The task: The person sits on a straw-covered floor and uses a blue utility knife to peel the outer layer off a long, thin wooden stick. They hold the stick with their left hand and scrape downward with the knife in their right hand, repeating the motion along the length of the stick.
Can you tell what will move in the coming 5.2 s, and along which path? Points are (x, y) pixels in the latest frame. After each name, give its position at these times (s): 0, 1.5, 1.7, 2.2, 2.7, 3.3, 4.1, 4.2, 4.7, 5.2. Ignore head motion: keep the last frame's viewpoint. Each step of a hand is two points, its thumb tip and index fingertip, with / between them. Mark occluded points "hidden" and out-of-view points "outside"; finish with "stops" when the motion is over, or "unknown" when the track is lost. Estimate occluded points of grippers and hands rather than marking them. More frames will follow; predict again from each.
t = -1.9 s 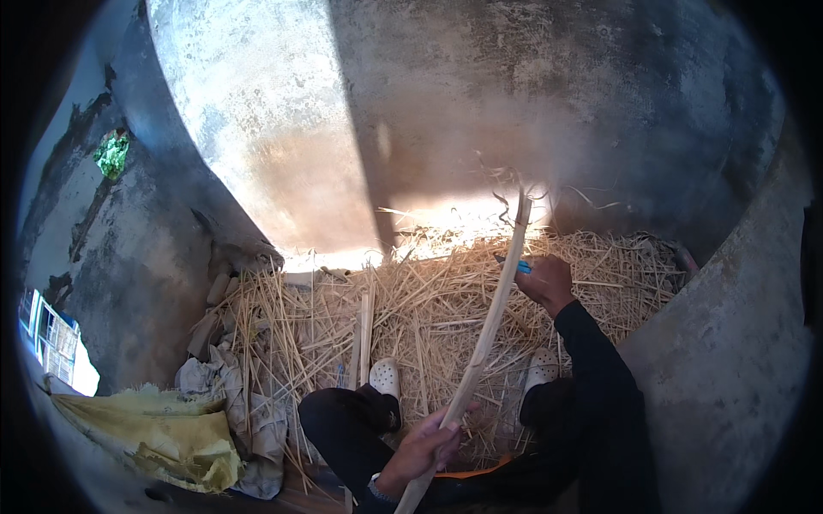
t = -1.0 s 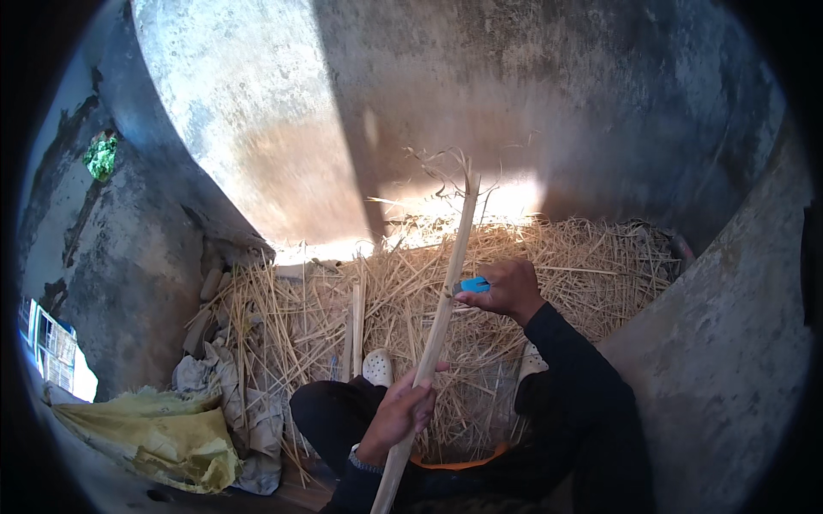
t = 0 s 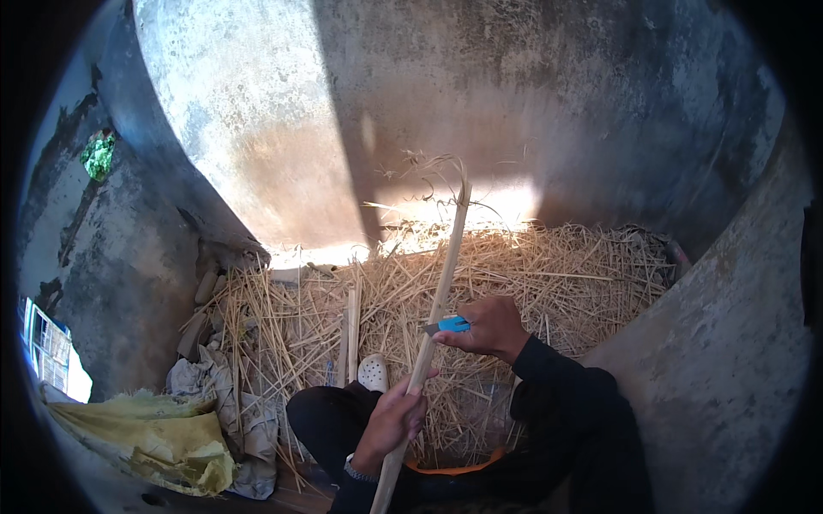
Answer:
long thin wooden stick: (427, 347) (423, 351) (432, 352) (438, 350) (412, 356) (417, 355) (446, 368) (445, 365) (424, 364) (431, 364)
blue utility knife: (453, 325) (449, 337) (466, 309) (473, 285) (445, 322) (451, 324) (506, 254) (504, 258) (454, 329) (474, 290)
left hand: (419, 387)/(437, 371) (410, 389)/(429, 374) (413, 392)/(431, 378) (425, 391)/(441, 380) (406, 404)/(401, 380) (411, 399)/(408, 379) (430, 424)/(428, 399) (426, 426)/(427, 402) (406, 395)/(428, 393) (417, 407)/(420, 385)
right hand: (435, 342)/(474, 328) (433, 353)/(472, 336) (447, 323)/(485, 315) (453, 297)/(492, 299) (427, 340)/(462, 336) (437, 332)/(470, 334) (487, 258)/(519, 267) (486, 259)/(519, 272) (438, 344)/(482, 337) (455, 302)/(489, 304)

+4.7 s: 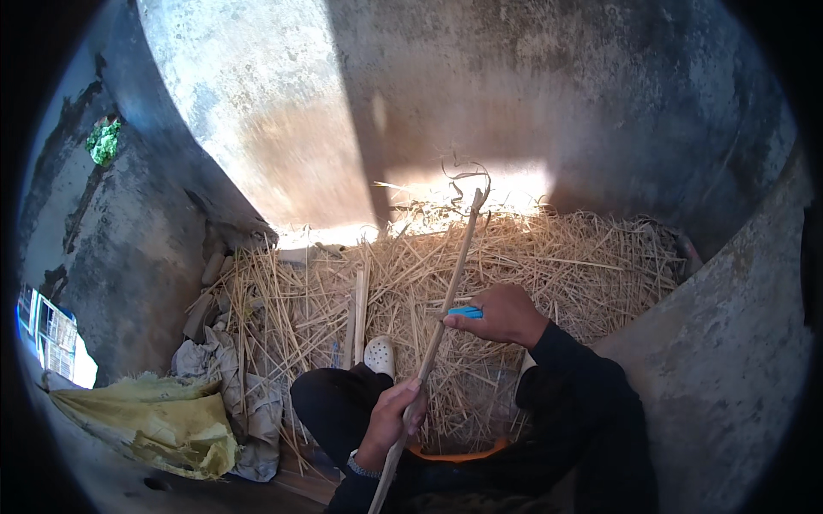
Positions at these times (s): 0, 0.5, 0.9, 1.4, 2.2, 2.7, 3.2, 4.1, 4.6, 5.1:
long thin wooden stick: (432, 348) (440, 348) (436, 341) (445, 351) (425, 345) (430, 345) (441, 349) (414, 345) (427, 345) (426, 349)
blue utility knife: (464, 312) (486, 274) (463, 312) (500, 255) (453, 330) (457, 320) (488, 269) (449, 337) (461, 314) (451, 339)
left hand: (413, 380)/(436, 378) (424, 393)/(427, 369) (426, 384)/(429, 361) (426, 402)/(428, 379) (401, 388)/(428, 375) (418, 392)/(424, 368) (427, 400)/(433, 375) (407, 391)/(406, 367) (418, 397)/(413, 369) (419, 400)/(414, 372)
right hand: (447, 327)/(492, 322) (465, 285)/(500, 288) (445, 326)/(481, 310) (478, 262)/(509, 272) (436, 347)/(473, 333) (440, 339)/(479, 321) (467, 283)/(506, 279) (433, 353)/(470, 337) (442, 329)/(483, 324) (433, 355)/(473, 343)

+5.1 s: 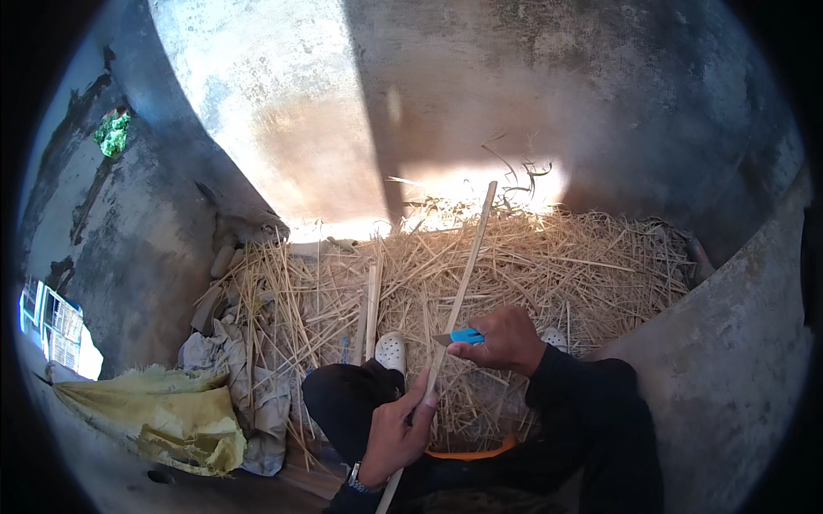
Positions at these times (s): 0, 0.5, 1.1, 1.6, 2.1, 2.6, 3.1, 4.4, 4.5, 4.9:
long thin wooden stick: (441, 347) (447, 353) (460, 345) (450, 336) (468, 347) (450, 350) (442, 349) stops
blue utility knife: (465, 337) (502, 271) (517, 264) (478, 311) (519, 250) (510, 264) (477, 296) (470, 325) (466, 330) (472, 312)
left hand: (434, 398)/(429, 370) (434, 404)/(430, 378) (434, 398)/(448, 384) (427, 387)/(444, 372) (443, 402)/(456, 382) (430, 393)/(444, 381) (426, 391)/(435, 375) (414, 386)/(435, 386) (414, 387)/(433, 382) (420, 387)/(440, 385)
right hand: (448, 353)/(487, 341) (483, 281)/(517, 278) (508, 236)/(528, 277) (460, 333)/(498, 313) (498, 258)/(532, 260) (492, 263)/(523, 287) (460, 310)/(496, 307) (455, 341)/(495, 332) (450, 348)/(489, 335) (456, 329)/(494, 316)

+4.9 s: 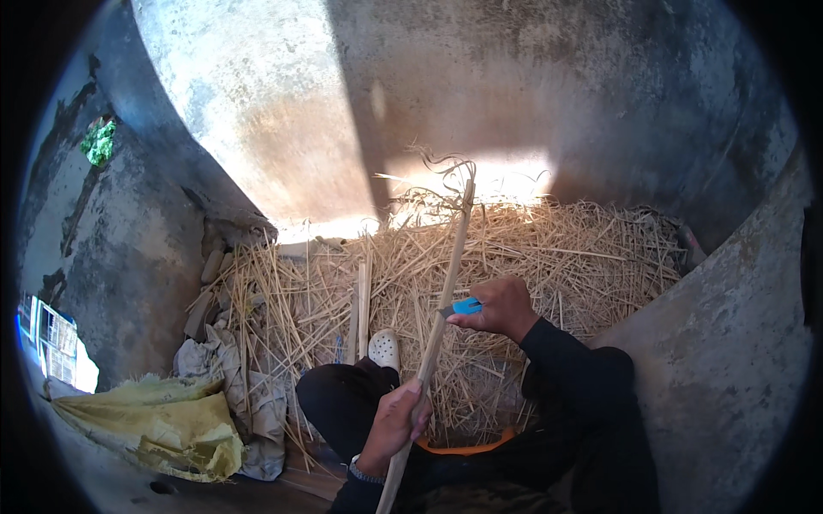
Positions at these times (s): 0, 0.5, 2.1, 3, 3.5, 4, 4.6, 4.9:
long thin wooden stick: (433, 344) (444, 346) (455, 356) (435, 351) (465, 356) (460, 352) (443, 348) (446, 350)
blue utility knife: (465, 307) (484, 276) (510, 252) (467, 306) (523, 240) (511, 249) (485, 286) (485, 286)
left hand: (415, 384)/(436, 381) (422, 388)/(444, 390) (431, 410)/(439, 390) (423, 401)/(426, 378) (443, 416)/(444, 389) (432, 414)/(443, 390) (421, 399)/(442, 400) (433, 386)/(442, 402)
right hand: (450, 324)/(487, 310) (465, 290)/(503, 282) (481, 266)/(509, 279) (448, 320)/(478, 313) (499, 247)/(525, 258) (508, 232)/(524, 272) (467, 287)/(483, 307) (461, 295)/(474, 311)

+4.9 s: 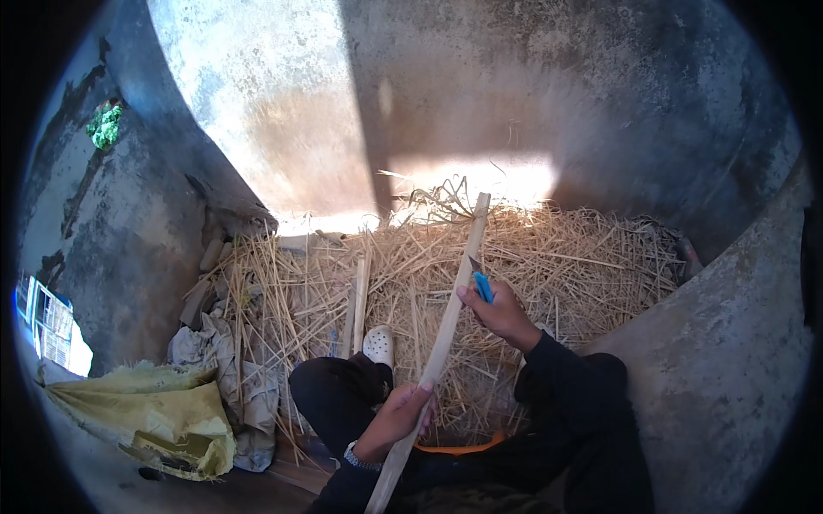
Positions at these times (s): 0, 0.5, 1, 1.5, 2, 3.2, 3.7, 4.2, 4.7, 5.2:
long thin wooden stick: (441, 347) (423, 345) (432, 347) (451, 350) (424, 340) (442, 337) (439, 336) (431, 335) (431, 335) (437, 339)
blue utility knife: (482, 285) (458, 324) (467, 307) (507, 244) (480, 294) (509, 254) (488, 269) (471, 289) (470, 296) (491, 259)
left hand: (427, 383)/(434, 400) (412, 361)/(426, 381) (424, 372)/(434, 394) (427, 401)/(435, 424) (417, 376)/(424, 393) (434, 388)/(433, 399) (432, 385)/(433, 396) (426, 384)/(426, 396) (424, 384)/(422, 393) (430, 389)/(427, 400)
right hand: (458, 293)/(471, 310) (440, 339)/(476, 329) (453, 308)/(489, 297) (492, 248)/(524, 254) (468, 295)/(493, 304) (487, 257)/(509, 269) (469, 282)/(507, 282) (460, 292)/(495, 287) (451, 313)/(488, 303) (471, 273)/(504, 269)

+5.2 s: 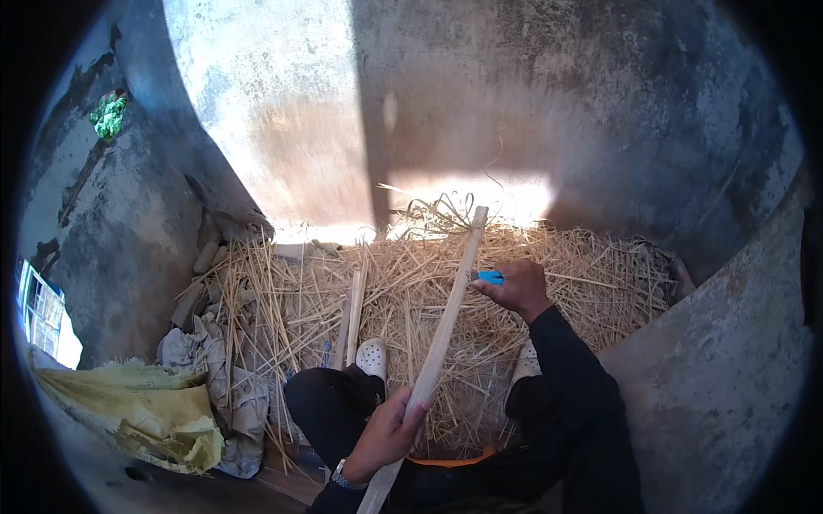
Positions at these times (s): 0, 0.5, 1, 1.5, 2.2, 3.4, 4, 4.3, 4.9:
long thin wooden stick: (436, 353) (445, 355) (428, 349) (449, 357) (432, 353) (456, 362) (431, 351) (436, 351) (441, 354)
blue utility knife: (490, 276) (508, 263) (464, 315) (513, 251) (468, 318) (521, 251) (462, 338) (481, 301) (477, 307)
left hand: (428, 402)/(424, 412) (436, 404)/(430, 415) (424, 396)/(418, 406) (436, 410)/(423, 416) (419, 398)/(428, 405) (435, 420)/(440, 426) (421, 404)/(422, 404) (428, 407)/(427, 405) (429, 414)/(426, 413)
right hand: (470, 289)/(502, 286) (506, 237)/(518, 279) (448, 331)/(482, 320) (493, 256)/(520, 270) (452, 325)/(482, 320) (504, 252)/(529, 264) (450, 349)/(480, 334) (469, 300)/(498, 302) (463, 318)/(494, 316)

